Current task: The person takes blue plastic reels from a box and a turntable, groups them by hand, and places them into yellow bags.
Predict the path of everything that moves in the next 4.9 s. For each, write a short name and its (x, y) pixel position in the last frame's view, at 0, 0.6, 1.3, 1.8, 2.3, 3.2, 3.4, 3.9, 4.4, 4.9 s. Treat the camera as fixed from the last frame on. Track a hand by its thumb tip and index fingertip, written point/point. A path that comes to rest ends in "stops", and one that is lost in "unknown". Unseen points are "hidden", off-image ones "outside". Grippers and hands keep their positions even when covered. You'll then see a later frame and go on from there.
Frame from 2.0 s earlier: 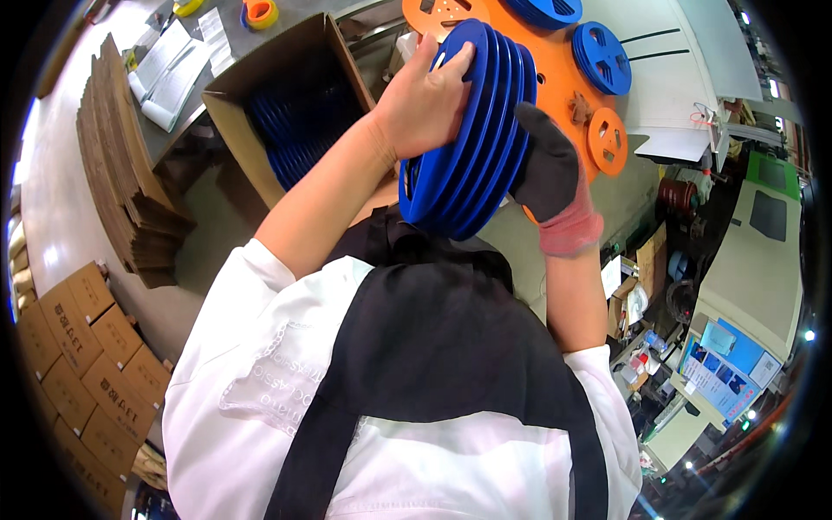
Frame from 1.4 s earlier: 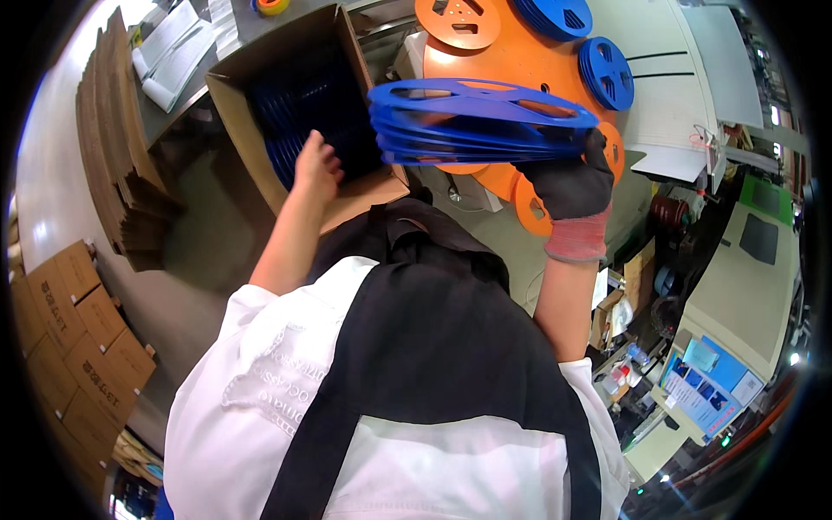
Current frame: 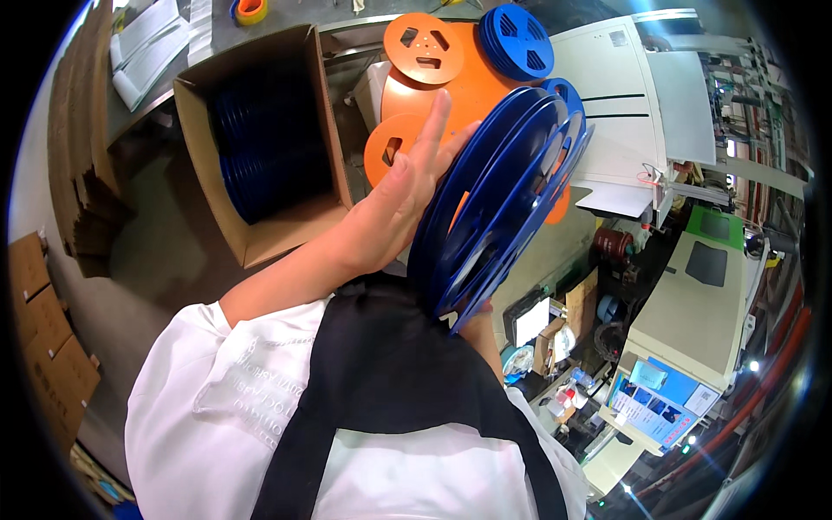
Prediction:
stack of blue plastic reels: (501, 201) (510, 194) (513, 194) (515, 200) (516, 190) (458, 380) (424, 419) (386, 446) (407, 397) (395, 389)
yellow woven sack: hidden hidden hidden hidden hidden (386, 325) (386, 325) (387, 339) (388, 348) (392, 333)
left hand: (393, 147)/(449, 101) (492, 264)/(455, 94) (491, 264)/(445, 94) (480, 243)/(427, 92) (471, 214)/(415, 79) (410, 267)/(404, 255) (420, 328)/(415, 317) (424, 384)/(427, 367) (401, 355)/(400, 351) (387, 360)/(387, 355)
right hand: (502, 235)/(484, 212) (507, 231)/(490, 211) (513, 223)/(499, 206) (521, 226)/(509, 211) (528, 234)/(516, 221) (449, 390)/(453, 383) (412, 431)/(416, 425) (362, 463)/(366, 464) (374, 428)/(384, 425) (389, 403)/(392, 397)

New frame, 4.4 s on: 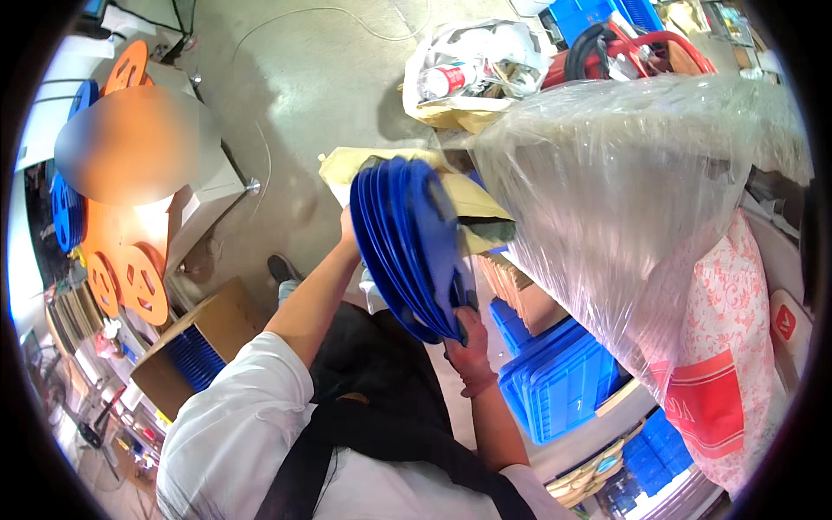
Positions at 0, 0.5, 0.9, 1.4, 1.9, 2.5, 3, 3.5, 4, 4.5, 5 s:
stack of blue plastic reels: (410, 247) (402, 254) (416, 242) (377, 251) hidden hidden hidden hidden hidden hidden hidden
yellow woven sack: (416, 182) (365, 201) (376, 222) (357, 225) (354, 230) (398, 218) (339, 253) (339, 253) hidden hidden hidden
stack of blue plastic reels: (65, 212) (65, 212) (65, 212) (65, 212) (65, 212) (65, 212) (65, 212) (65, 212) (65, 212) (76, 193) (63, 243)
small stack of blue plastic reels: (73, 214) (73, 214) (73, 214) (73, 214) (73, 214) (73, 214) (73, 214) (73, 214) (73, 214) (80, 193) (73, 252)
left hand: (372, 211)/(372, 206) (350, 262)/(348, 257) (341, 298)/(341, 270) (308, 305)/(301, 284) (306, 306)/(301, 284) (379, 214)/(368, 168) (251, 364)/(247, 356) (248, 380)/(248, 372) (244, 365)/(251, 359) (269, 361)/(273, 355) (213, 362)/(216, 355)
right hand: (445, 333)/(448, 314) (419, 278)/(427, 254) (424, 229)/(417, 224) (376, 238)/(395, 222) (440, 211)/(465, 199) (540, 280)/(547, 279) (290, 232)/(292, 213) (205, 269)/(212, 255) (79, 263)/(80, 245) (89, 240)/(86, 219) (73, 264)/(71, 257)

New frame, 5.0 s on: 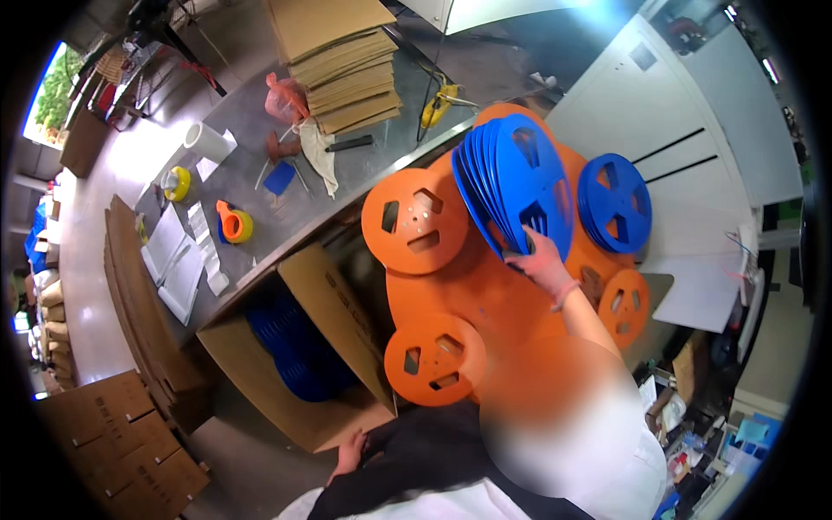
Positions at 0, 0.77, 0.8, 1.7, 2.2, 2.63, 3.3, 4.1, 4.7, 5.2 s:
stack of blue plastic reels: (520, 186) (396, 443) (399, 443) (415, 431) (435, 442) (457, 450) (488, 466) (501, 476) (506, 478) (493, 473)
small stack of blue plastic reels: (494, 192) (416, 419) (420, 419) (419, 429) (433, 435) (449, 432) (475, 435) (491, 441) (496, 433) (500, 424)
left hand: (362, 436)/(363, 428) (284, 400)/(314, 398) (285, 402)/(316, 399) (304, 393)/(334, 392) (306, 445)/(327, 425) (302, 508)/(314, 464) outside outside outside outside
right hand: (504, 258)/(507, 235) (495, 510)/(458, 498) (498, 509)/(462, 497) (527, 456)/(491, 457) (531, 475)/(504, 473) (530, 474)/(502, 476) (539, 480)/(512, 480) (549, 483)/(523, 481) (559, 483)/(535, 481) (574, 481)/(552, 479)

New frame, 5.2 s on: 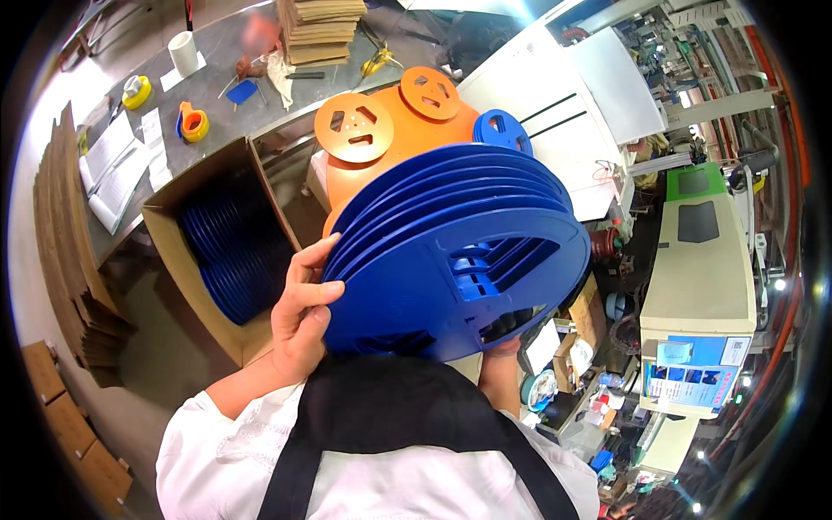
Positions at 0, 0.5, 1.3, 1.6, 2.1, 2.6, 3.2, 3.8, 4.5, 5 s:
stack of blue plastic reels: (455, 264) (450, 264) (455, 245) (455, 257) (450, 269) (420, 247) (382, 239) (364, 244) (276, 260) (343, 270)
small stack of blue plastic reels: (450, 214) (447, 218) (464, 202) (464, 204) (447, 215) (439, 231) (429, 226) (408, 242) (377, 225) (396, 235)
left hand: (327, 309)/(340, 294) (316, 306)/(329, 291) (322, 214)/(336, 183) (348, 251)/(359, 212) (363, 283)/(374, 234) (302, 216)/(305, 198) (420, 267)/(422, 257) (385, 265)/(389, 254) (236, 308)/(243, 285) (268, 314)/(295, 298)
right hand: (523, 290)/(503, 289) (519, 300)/(504, 298) (534, 299)/(522, 289) (529, 293)/(517, 281) (512, 293)/(499, 282) (501, 287)/(486, 275) (416, 292)/(435, 255) (417, 304)/(420, 277) (374, 289)/(376, 262) (432, 314)/(398, 299)

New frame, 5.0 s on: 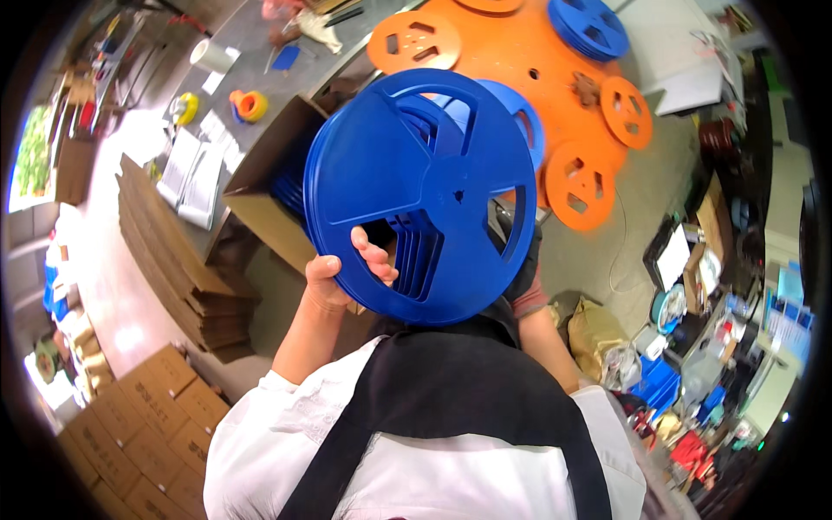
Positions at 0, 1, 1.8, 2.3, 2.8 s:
yellow woven sack: (553, 316) (553, 316) (519, 374) (522, 397) (527, 390)
stack of blue plastic reels: (422, 195) (573, 397) (531, 429) (527, 432) (524, 407)
left hand: (330, 264)/(356, 241) (560, 428)/(559, 409) (551, 362)/(553, 361) (550, 391)/(548, 384) (546, 401)/(545, 391)
right hand: (543, 231)/(504, 217) (530, 426)/(556, 413) (503, 448)/(508, 445) (503, 449)/(506, 447) (514, 415)/(513, 416)

